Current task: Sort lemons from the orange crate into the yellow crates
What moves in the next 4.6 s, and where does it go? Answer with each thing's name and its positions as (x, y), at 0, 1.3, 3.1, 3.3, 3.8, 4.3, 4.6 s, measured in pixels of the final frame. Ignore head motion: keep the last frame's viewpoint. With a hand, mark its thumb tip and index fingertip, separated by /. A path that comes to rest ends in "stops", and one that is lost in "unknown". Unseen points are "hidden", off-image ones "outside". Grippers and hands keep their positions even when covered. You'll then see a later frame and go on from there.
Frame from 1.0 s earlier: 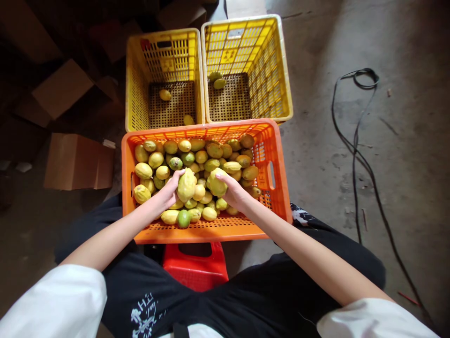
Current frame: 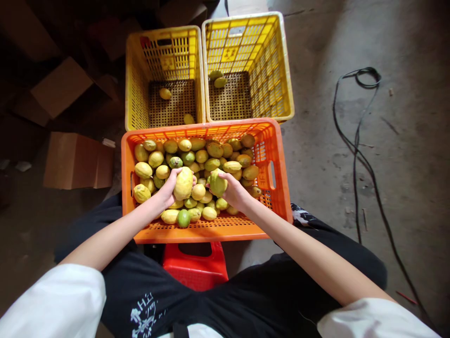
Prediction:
left hand: (182, 167)/(192, 167) (190, 170)/(197, 173) (194, 160)/(196, 167) (192, 166)/(195, 172) (189, 167)/(189, 170) (191, 169)/(195, 169) (185, 167)/(194, 167)

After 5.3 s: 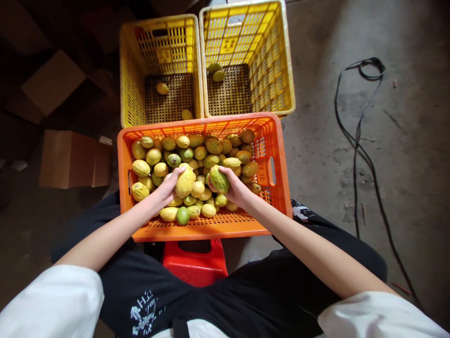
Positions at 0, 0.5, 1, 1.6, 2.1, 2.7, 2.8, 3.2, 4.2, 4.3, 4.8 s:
left hand: (186, 166)/(189, 166) (187, 161)/(187, 166) (185, 157)/(190, 161) (175, 165)/(192, 164) (186, 165)/(188, 163) (180, 159)/(187, 158) (179, 160)/(187, 158) (183, 160)/(189, 162) (181, 159)/(188, 164) (188, 160)/(184, 166) (186, 164)/(187, 162)

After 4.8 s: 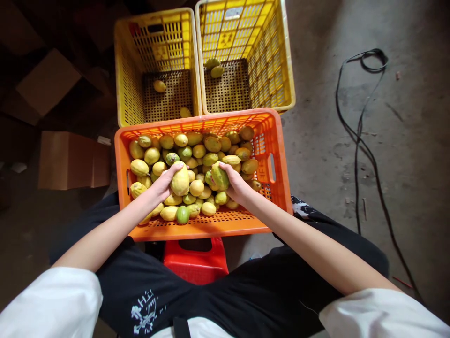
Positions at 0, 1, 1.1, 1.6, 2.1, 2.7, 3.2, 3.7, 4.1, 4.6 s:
right hand: (213, 159)/(217, 168) (208, 164)/(208, 171) (208, 164)/(208, 171) (208, 169)/(212, 169) (211, 163)/(213, 169) (212, 160)/(209, 164) (208, 167)/(214, 169) (216, 161)/(211, 164) (217, 155)/(211, 163) (216, 155)/(210, 164)

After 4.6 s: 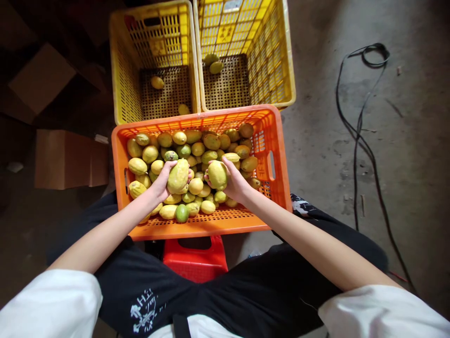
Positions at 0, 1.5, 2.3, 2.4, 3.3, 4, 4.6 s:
left hand: (180, 157)/(186, 156) (182, 160)/(182, 162) (183, 162)/(179, 163) (183, 162)/(181, 163) (181, 161)/(183, 161) (178, 160)/(189, 159) (174, 161)/(187, 158)

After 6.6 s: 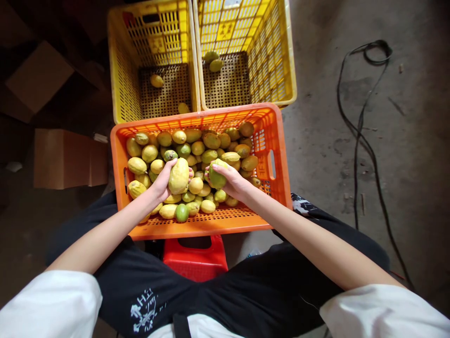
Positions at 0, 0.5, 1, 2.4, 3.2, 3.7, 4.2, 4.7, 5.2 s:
left hand: (179, 153)/(189, 157) (183, 156)/(186, 161) (181, 155)/(186, 160) (182, 161)/(179, 159) (179, 154)/(182, 154) (183, 161)/(183, 157) (177, 156)/(186, 158) (185, 161)/(184, 160) (178, 160)/(181, 158)
right hand: (208, 164)/(211, 165) (208, 164)/(212, 163) (215, 155)/(216, 161) (213, 161)/(215, 163) (219, 164)/(212, 162) (210, 163)/(214, 164) (217, 159)/(215, 164) (209, 165)/(212, 167) (211, 162)/(213, 168)

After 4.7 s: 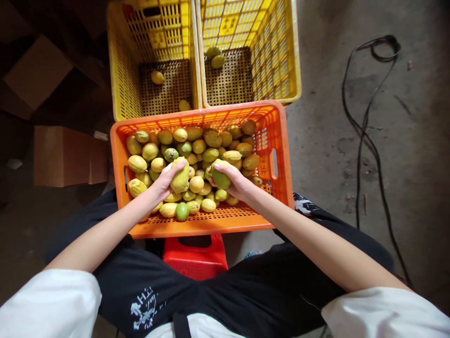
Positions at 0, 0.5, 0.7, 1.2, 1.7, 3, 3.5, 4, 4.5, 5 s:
left hand: (186, 160)/(185, 159) (178, 158)/(182, 156) (179, 159)/(187, 156) (186, 160)/(186, 163) (182, 159)/(188, 159) (177, 157)/(187, 156) (185, 158)/(184, 162) (185, 152)/(189, 157) (195, 166)/(187, 167) (186, 161)/(185, 164)

